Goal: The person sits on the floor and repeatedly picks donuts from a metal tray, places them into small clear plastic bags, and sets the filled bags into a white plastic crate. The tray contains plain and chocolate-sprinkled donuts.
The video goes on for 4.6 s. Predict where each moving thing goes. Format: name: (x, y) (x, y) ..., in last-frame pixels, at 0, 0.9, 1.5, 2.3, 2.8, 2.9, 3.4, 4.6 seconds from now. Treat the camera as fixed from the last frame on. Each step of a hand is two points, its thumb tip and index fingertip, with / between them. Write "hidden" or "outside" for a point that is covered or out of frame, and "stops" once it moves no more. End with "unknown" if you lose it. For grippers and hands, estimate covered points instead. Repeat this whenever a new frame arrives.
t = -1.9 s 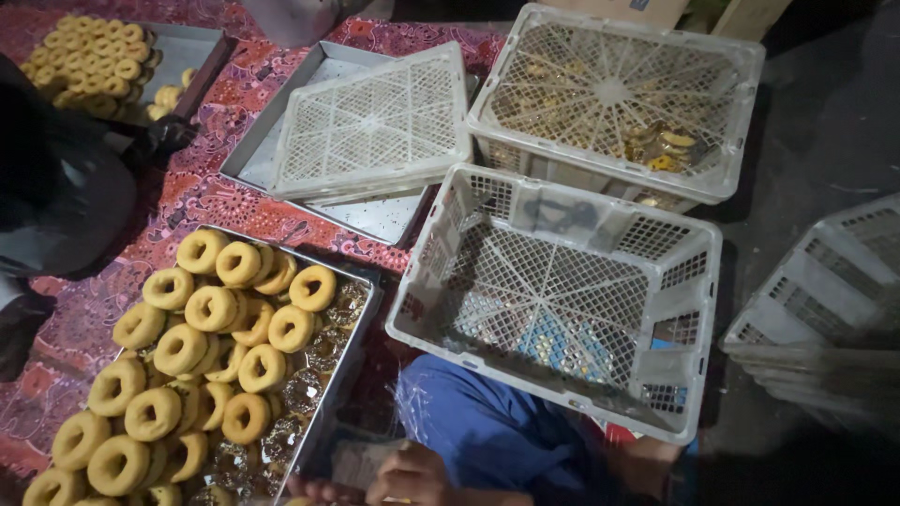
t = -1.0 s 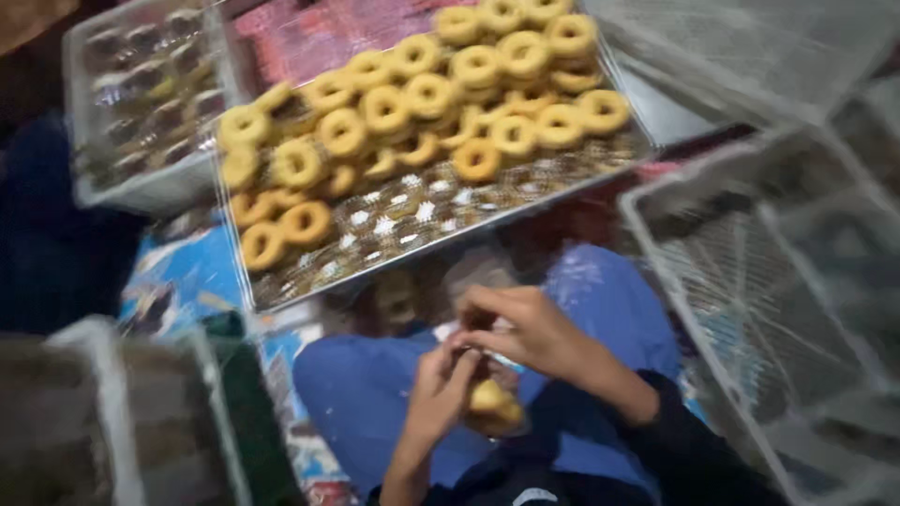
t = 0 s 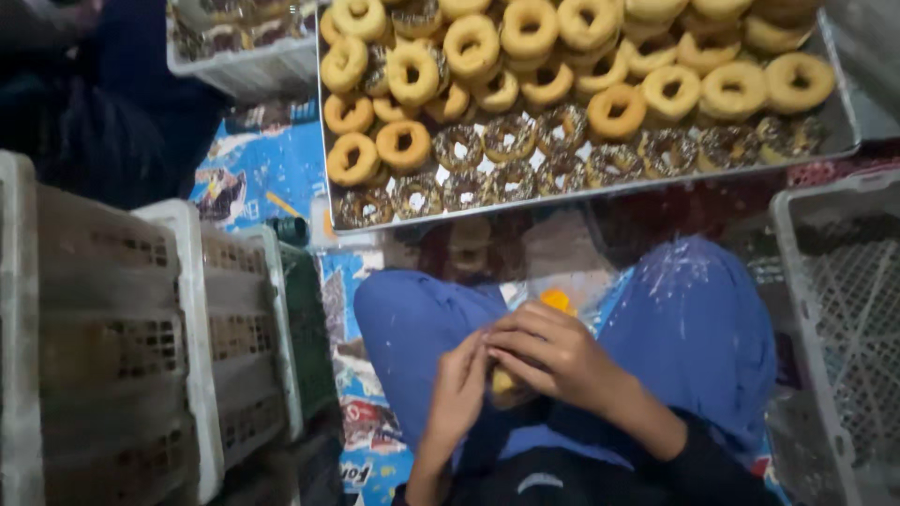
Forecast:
donut in clear plastic bag: (506, 379) (443, 311) (441, 354) (422, 310) (441, 316) (448, 320) (453, 360) (453, 366)
left hand: (483, 342)/(498, 332) (415, 339)/(400, 307) (403, 309)/(414, 313) (409, 327)/(407, 335) (412, 320)/(418, 331) (406, 315)/(414, 323) (413, 297)/(415, 301) (424, 283)/(423, 287)
right hand: (511, 356)/(505, 339) (470, 350)/(486, 270) (531, 325)/(517, 288) (463, 307)/(465, 308) (466, 330)/(459, 282) (464, 332)/(459, 293) (496, 262)/(461, 277) (491, 312)/(481, 295)

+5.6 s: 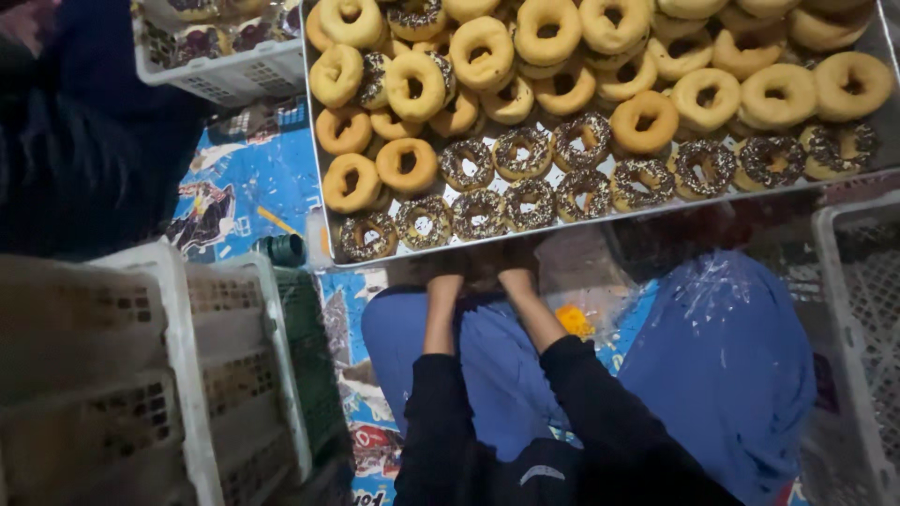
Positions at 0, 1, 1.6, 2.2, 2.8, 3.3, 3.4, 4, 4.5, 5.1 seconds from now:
donut in clear plastic bag: hidden (803, 413) (830, 249) (837, 261) stops
orange-brown donut with sprinkles: (644, 124) (644, 124) (644, 124) (644, 124) (644, 124) (644, 124) (644, 124) (644, 124) (644, 124) (629, 100)
clear bag with yellow logo: hidden hidden hidden hidden hidden hidden hidden (566, 309) (591, 269) (489, 300)
left hand: (464, 255)/(459, 253) (690, 394)/(657, 324) (776, 390)/(780, 357) (364, 391)/(349, 376) (399, 453)/(379, 433) (395, 451)/(375, 430) (395, 453)/(375, 431) (453, 404)/(433, 371) (611, 293)/(611, 278) (434, 278)/(447, 271)
right hand: (492, 243)/(504, 233) (754, 456)/(776, 385) (817, 258)/(854, 249) (804, 357)/(796, 328) (673, 277)/(732, 242) (359, 502)/outside outside (567, 283)/(570, 282) (603, 313)/(594, 290) (604, 118)/(662, 91)

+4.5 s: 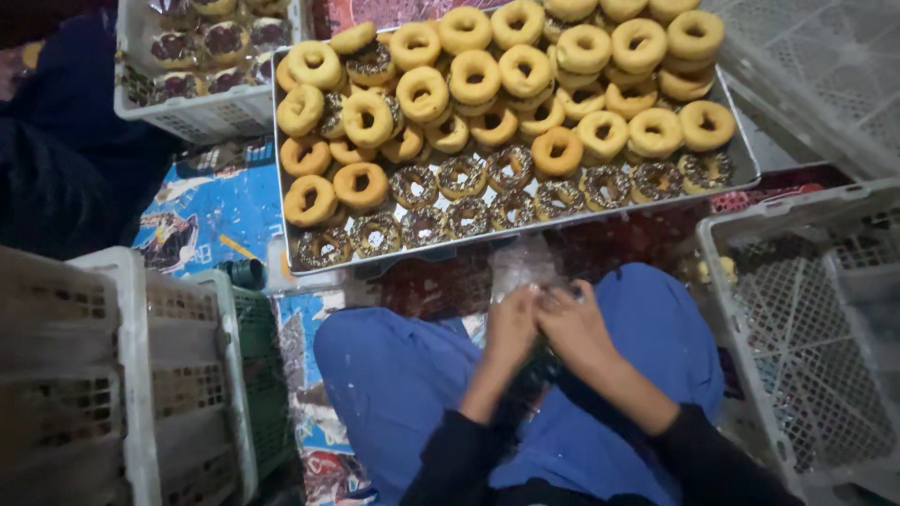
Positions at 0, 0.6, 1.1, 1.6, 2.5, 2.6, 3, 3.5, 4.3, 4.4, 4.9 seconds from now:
orange-brown donut with sprinkles: (557, 152) (551, 137) (511, 313) (447, 295) (527, 400) (518, 395) (411, 331) (427, 373) (402, 399) (411, 364) hidden
clear bag with yellow logo: (526, 277) (437, 309) (433, 296) (455, 305) (527, 401) (519, 396) (408, 340) (423, 370) (401, 399) (410, 366) hidden
left hand: (543, 296)/(544, 284) (386, 290)/(398, 283) (396, 290)/(418, 276) (440, 303)/(443, 262) (510, 382)/(506, 385) (498, 382)/(498, 381) (394, 368)/(379, 335) (377, 331)/(394, 338) (379, 397)/(379, 408) (392, 370)/(389, 382) (465, 291)/(449, 287)
right hand: (539, 316)/(530, 296) (528, 148)/(572, 127) (510, 342)/(576, 253) (494, 341)/(510, 302) (523, 390)/(513, 369) (517, 366)/(517, 347) (472, 360)/(476, 302) (458, 395)/(443, 382) (444, 372)/(454, 390) (481, 336)/(493, 342) (511, 291)/(510, 270)

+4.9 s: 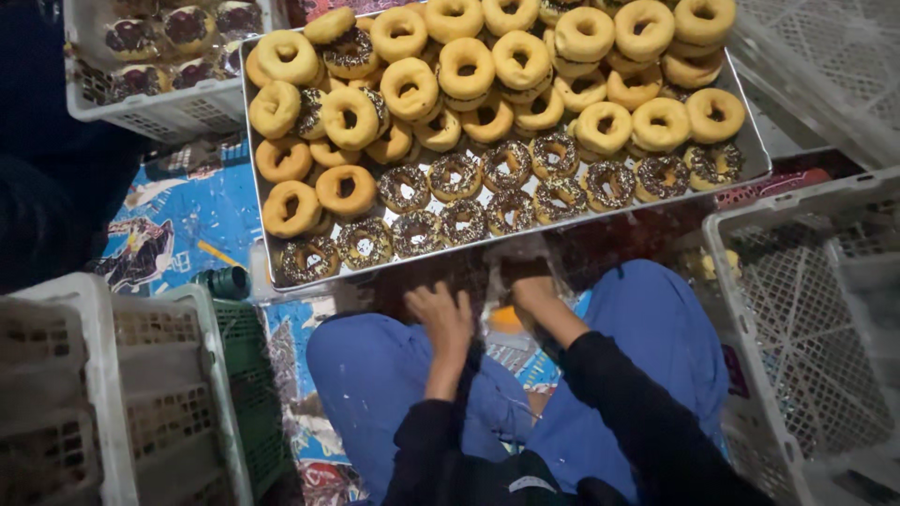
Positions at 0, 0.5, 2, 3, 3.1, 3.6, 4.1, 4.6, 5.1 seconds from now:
yellow donut with sprinkles: (603, 126) (603, 126) (460, 325) (458, 398) (432, 359) (456, 406) (407, 396) hidden hidden
clear bag with yellow logo: (515, 309) (591, 292) (452, 312) (452, 385) (427, 356) (454, 399) (407, 397) hidden hidden
clear bag with yellow logo: hidden hidden (712, 363) (712, 363) (712, 363) (712, 363) (712, 363) (712, 363) (689, 375)
left hand: (461, 296)/(444, 292) (545, 324)/(535, 295) (431, 306)/(428, 267) (425, 363)/(432, 328) (412, 370)/(395, 330) (413, 363)/(420, 365) (380, 400)/(379, 405) (414, 296)/(405, 304) (636, 377)/(632, 337)
right hand: (507, 292)/(506, 271) (548, 346)/(555, 299) (506, 372)/(497, 348) (629, 297)/(654, 296) (556, 345)/(551, 276) (464, 364)/(453, 361) (431, 386)/(434, 396) (735, 359)/(749, 346) (690, 413)/(684, 385)

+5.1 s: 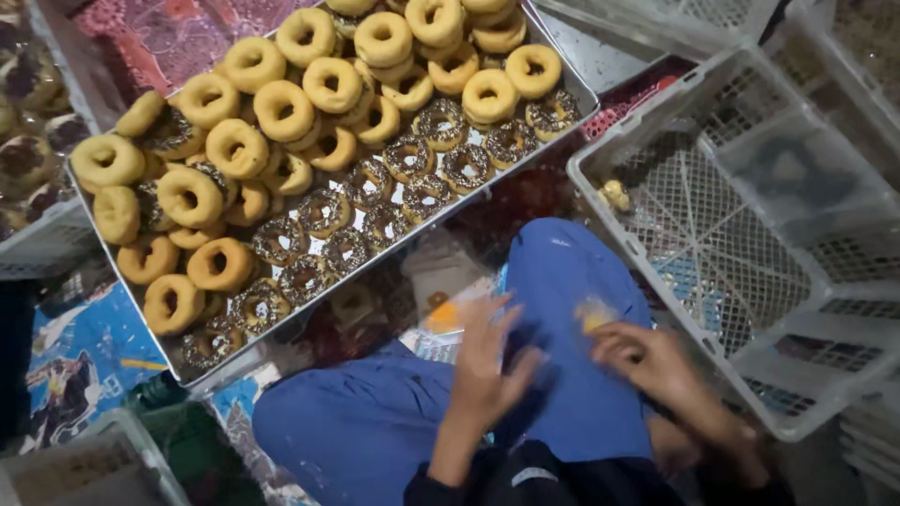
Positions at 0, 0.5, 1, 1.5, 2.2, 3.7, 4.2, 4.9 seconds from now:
yellow donut with sprinkles: hidden hidden hidden hidden hidden (309, 326) (309, 326) (456, 260)
yellow donut with sprinkles: (489, 96) (489, 96) (489, 96) (489, 96) (412, 327) (317, 390) (348, 410) (476, 295)
clear bag with yellow logo: hidden hidden hidden hidden hidden (309, 326) (309, 326) (456, 260)
clear bag with yellow logo: (595, 318) (542, 412) (487, 374) (349, 319) (335, 300) (310, 403) (343, 409) (475, 294)
left hand: (527, 348)/(510, 312) (503, 356)/(517, 351) (476, 337)/(498, 332) (302, 316)/(317, 303) (301, 312)/(316, 285) (300, 436)/(266, 407) (293, 396)/(297, 394) (342, 318)/(334, 320)
right hand: (604, 353)/(594, 329) (543, 352)/(531, 296) (499, 383)/(482, 351) (446, 262)/(427, 248) (428, 344)/(448, 264) (399, 375)/(358, 317) (343, 365)/(345, 371) (356, 306)/(362, 295)

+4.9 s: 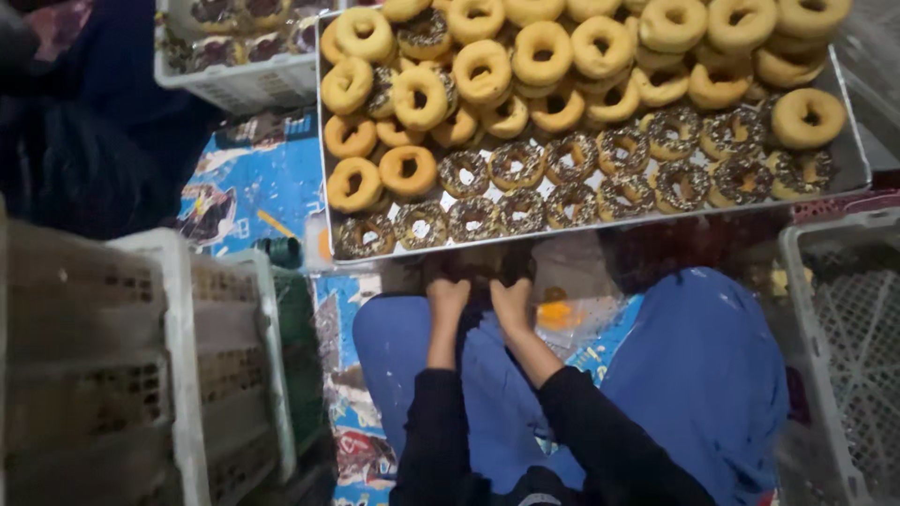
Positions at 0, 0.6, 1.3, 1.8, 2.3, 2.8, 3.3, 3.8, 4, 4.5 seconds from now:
orange-brown donut with sprinkles: hidden (812, 302) (823, 280) stops
yellow donut with sprinkles: (650, 276) (830, 284) (848, 275) stops
yellow donut with sprinkles: (650, 318) (837, 276) (861, 274) (876, 273) stops
yellow donut with sprinkles: (809, 118) (809, 118) (809, 118) (809, 118) (809, 118) (809, 118) (781, 116) (579, 318) (519, 291) (571, 412)
clear bag with yellow logo: hidden (812, 302) (823, 280) stops
clear bag with yellow logo: (650, 276) (830, 284) (848, 275) stops
clear bag with yellow logo: (644, 316) (833, 276) (859, 274) (876, 273) stops
clear bag with yellow logo: hidden hidden hidden (554, 310) (565, 305) (737, 281) (498, 256) (524, 280) (519, 292) (577, 410)
left hand: (467, 272)/(457, 270) (675, 346)/(651, 274) (517, 320)/(515, 306) (489, 327)/(479, 313) (571, 322)/(538, 298) (675, 329)/(670, 295) (463, 246)/(481, 237) (493, 276)/(508, 247) (479, 281)/(490, 248) (558, 355)/(561, 338)
right hand: (492, 269)/(497, 261) (776, 317)/(832, 276) (892, 245)/outside (564, 270)/(565, 259) (567, 282)/(572, 268) (638, 308)/(661, 258) (785, 135)/(799, 81) (578, 348)/(663, 263) (539, 343)/(559, 273) (573, 361)/(572, 330)

